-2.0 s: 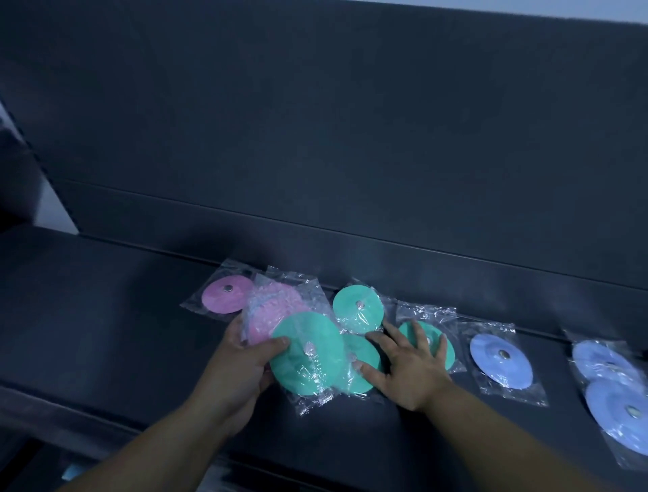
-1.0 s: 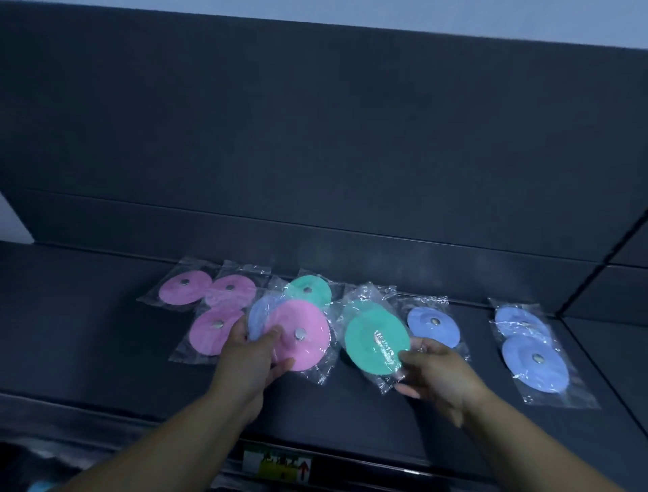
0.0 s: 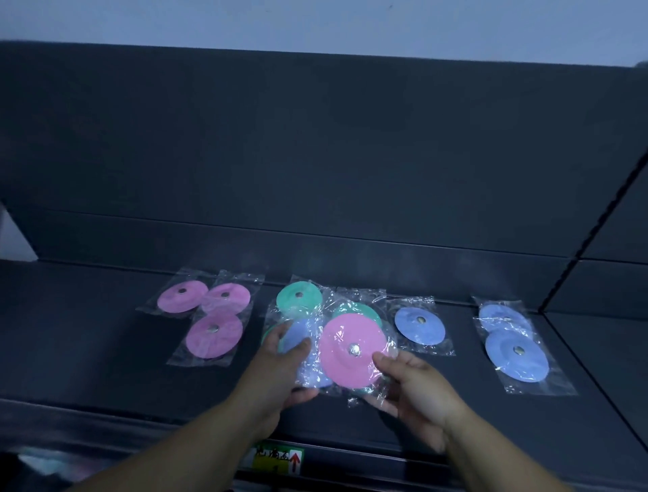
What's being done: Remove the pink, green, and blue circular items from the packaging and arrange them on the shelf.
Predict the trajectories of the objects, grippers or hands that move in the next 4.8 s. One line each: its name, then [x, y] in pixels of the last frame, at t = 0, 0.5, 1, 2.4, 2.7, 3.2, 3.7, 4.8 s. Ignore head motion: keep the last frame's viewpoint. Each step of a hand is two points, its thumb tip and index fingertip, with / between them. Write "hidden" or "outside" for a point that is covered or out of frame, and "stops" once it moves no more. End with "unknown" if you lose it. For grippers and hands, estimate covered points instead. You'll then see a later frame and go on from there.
pink drain cover in clear bag: [353, 350] [376, 343] [364, 333] [205, 335] [134, 310] [118, 302] [93, 311] hidden
blue drain cover in clear bag: [306, 351] [419, 371] [441, 354] [437, 357] [437, 357] [437, 357] [437, 357] hidden
pink drain cover in clear bag: [214, 334] [214, 334] [214, 334] [214, 334] [219, 329] [218, 333] [195, 325] hidden
left hand: [312, 334]/[300, 316] [353, 333]/[356, 335] [342, 326]/[348, 332] [185, 329]/[180, 318] [135, 318]/[135, 291] [171, 326]/[186, 305] [174, 336]/[185, 314] outside
right hand: [368, 360]/[365, 357] [428, 364]/[426, 363] [452, 356]/[456, 329] [233, 345]/[235, 329] [167, 348]/[169, 331] [193, 348]/[194, 329] [205, 362]/[217, 331] unknown

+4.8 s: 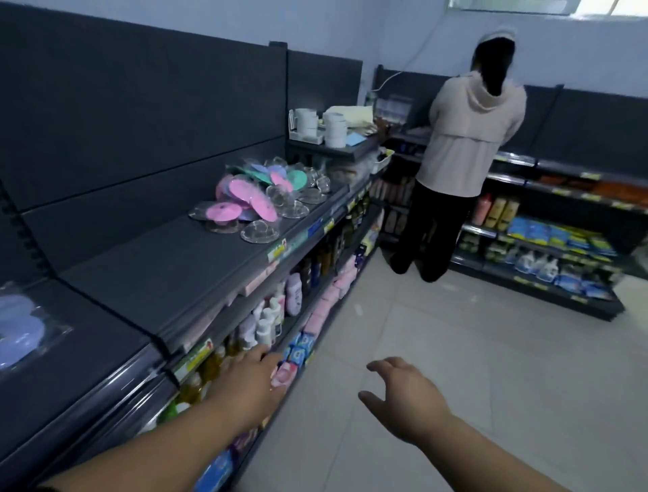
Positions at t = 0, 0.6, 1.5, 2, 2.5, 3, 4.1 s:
pink drain cover in clear bag: [244, 190] [244, 190] [244, 190] [243, 183] [236, 161] [231, 188] [228, 185]
green drain cover in clear bag: hidden hidden [264, 172] [261, 167] [260, 149] [257, 180] [259, 185]
blue drain cover in clear bag: hidden [262, 167] [262, 167] [255, 165] [250, 169] [244, 173] [244, 176]
left hand: [293, 377]/[287, 343] [260, 225]/[255, 210] [253, 186]/[214, 168] [243, 174]/[233, 167] [223, 151]/[226, 149] [238, 171]/[224, 184] [229, 173]/[225, 181]
right hand: [358, 386]/[364, 356] [304, 218]/[311, 205] [271, 179]/[268, 163] [264, 170]/[259, 168] [262, 139]/[253, 140] [258, 188]/[251, 182] [247, 171]/[243, 168]

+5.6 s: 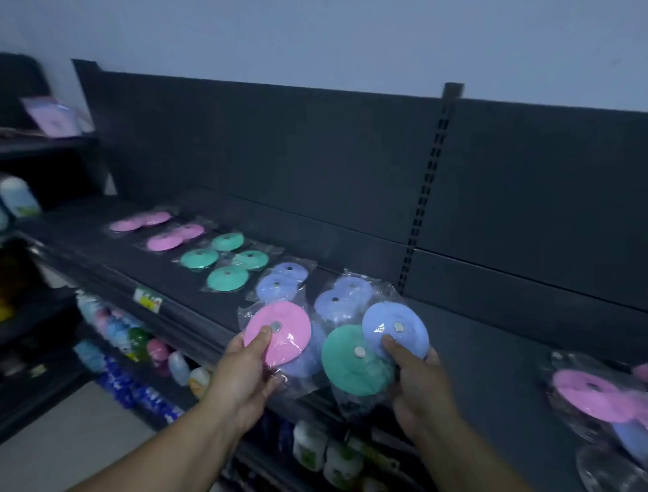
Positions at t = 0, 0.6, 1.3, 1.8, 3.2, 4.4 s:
pink drain cover in clear bag: [277, 332] [165, 342] [229, 276] [232, 263] [178, 277] [171, 266]
green drain cover in clear bag: [357, 359] [206, 344] [259, 288] [258, 265] [196, 281] [194, 280]
blue drain cover in clear bag: [396, 332] [251, 319] [305, 332] [307, 318] stops
blue drain cover in clear bag: [307, 353] hidden hidden [256, 298] [256, 305] [256, 305]
left hand: [265, 328]/[270, 325] [159, 314]/[167, 320] [243, 275]/[234, 266] [237, 256]/[244, 258] [174, 265]/[184, 265] [151, 247]/[150, 252]
right hand: [378, 340]/[386, 327] [227, 322]/[241, 311] [305, 322]/[328, 306] [292, 290]/[296, 285] [190, 278]/[202, 280] [168, 257]/[185, 248]

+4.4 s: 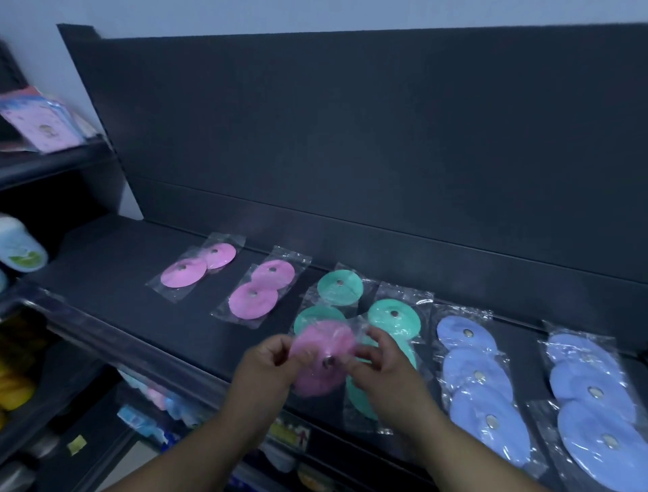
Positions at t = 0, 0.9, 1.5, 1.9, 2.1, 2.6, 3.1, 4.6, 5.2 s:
pink drain cover in clear bag: [323, 357] [160, 288] [176, 299] [180, 294] stops
left hand: [313, 346]/[313, 356] [152, 256]/[167, 260] [175, 294]/[181, 262] [227, 364]/[251, 322] outside/[336, 484] unknown
right hand: [338, 357]/[350, 330] [174, 279]/[178, 274] [208, 308]/[230, 286] [267, 392]/[300, 362] outside unknown

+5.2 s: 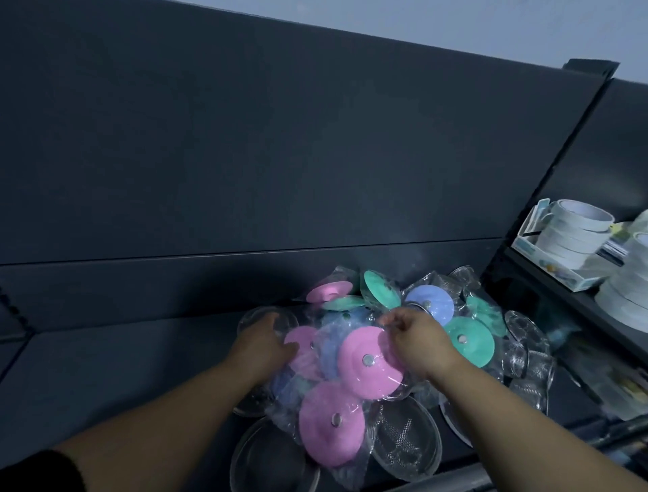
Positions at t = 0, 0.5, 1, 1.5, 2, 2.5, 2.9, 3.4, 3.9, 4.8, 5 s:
pink drain cover in clear bag: [370, 362] [346, 370] [341, 373] [344, 338] [360, 344] [375, 343] [350, 351] outside hidden hidden hidden
blue drain cover in clear bag: [332, 350] [327, 343] [321, 336] [337, 323] [354, 310] [367, 310] [346, 312] outside hidden hidden hidden
pink drain cover in clear bag: [304, 351] [302, 350] [286, 361] [290, 362] [306, 359] [312, 317] [264, 317] outside hidden hidden hidden
left hand: [297, 342]/[277, 314] [288, 345]/[275, 324] [271, 358]/[260, 361] [276, 364]/[260, 395] [283, 383]/[287, 378] [286, 321]/[290, 323] [217, 326]/[228, 329] outside unknown
right hand: [391, 326]/[378, 327] [341, 350]/[329, 307] [339, 325]/[327, 322] [356, 294]/[342, 287] [376, 307]/[364, 297] [395, 313]/[386, 300] [369, 313]/[364, 303] outside unknown

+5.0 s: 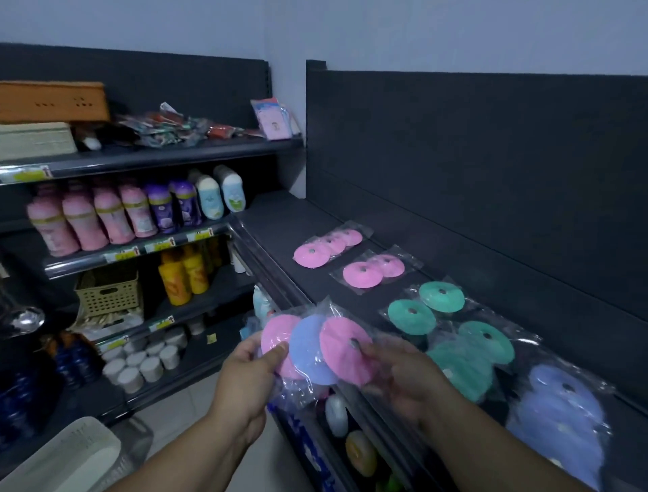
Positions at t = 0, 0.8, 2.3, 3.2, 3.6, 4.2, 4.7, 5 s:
pink drain cover in clear bag: [330, 244] [330, 244] [310, 225] hidden hidden [291, 199] hidden hidden
pink drain cover in clear bag: [347, 237] [347, 237] [336, 226] [334, 222] [333, 220] [333, 220] [333, 220] hidden
pink drain cover in clear bag: [386, 265] [386, 265] [386, 265] [384, 255] [366, 242] [370, 246] stops
pink drain cover in clear bag: [362, 274] [362, 274] [362, 274] [365, 266] [349, 256] stops
pink drain cover in clear bag: [312, 254] [312, 254] [283, 217] [266, 186] [266, 186] [266, 186] hidden hidden
pink drain cover in clear bag: [347, 350] [339, 277] [339, 264] [339, 284] [329, 272] stops
blue drain cover in clear bag: [311, 349] [275, 245] [286, 202] [309, 209] [305, 213] [313, 224] [398, 297] [541, 470]
pink drain cover in clear bag: [280, 343] [250, 238] [270, 196] [295, 201] [293, 204] [303, 211] [376, 262] [454, 317]
blue drain cover in clear bag: hidden hidden hidden hidden hidden [291, 225] [358, 278] [433, 339]
left hand: [285, 344]/[283, 333] [254, 237]/[255, 237] [271, 197]/[274, 195] [296, 205]/[299, 201] [293, 205]/[299, 204] [303, 208]/[310, 208] [375, 256]/[379, 257] [445, 302]/[446, 307]
right hand: [352, 351]/[356, 347] [352, 275]/[356, 265] [287, 226]/[321, 221] [331, 241]/[363, 241] [335, 217]/[350, 225] [321, 230]/[323, 232] [406, 314]/[412, 313] [579, 452]/[587, 462]

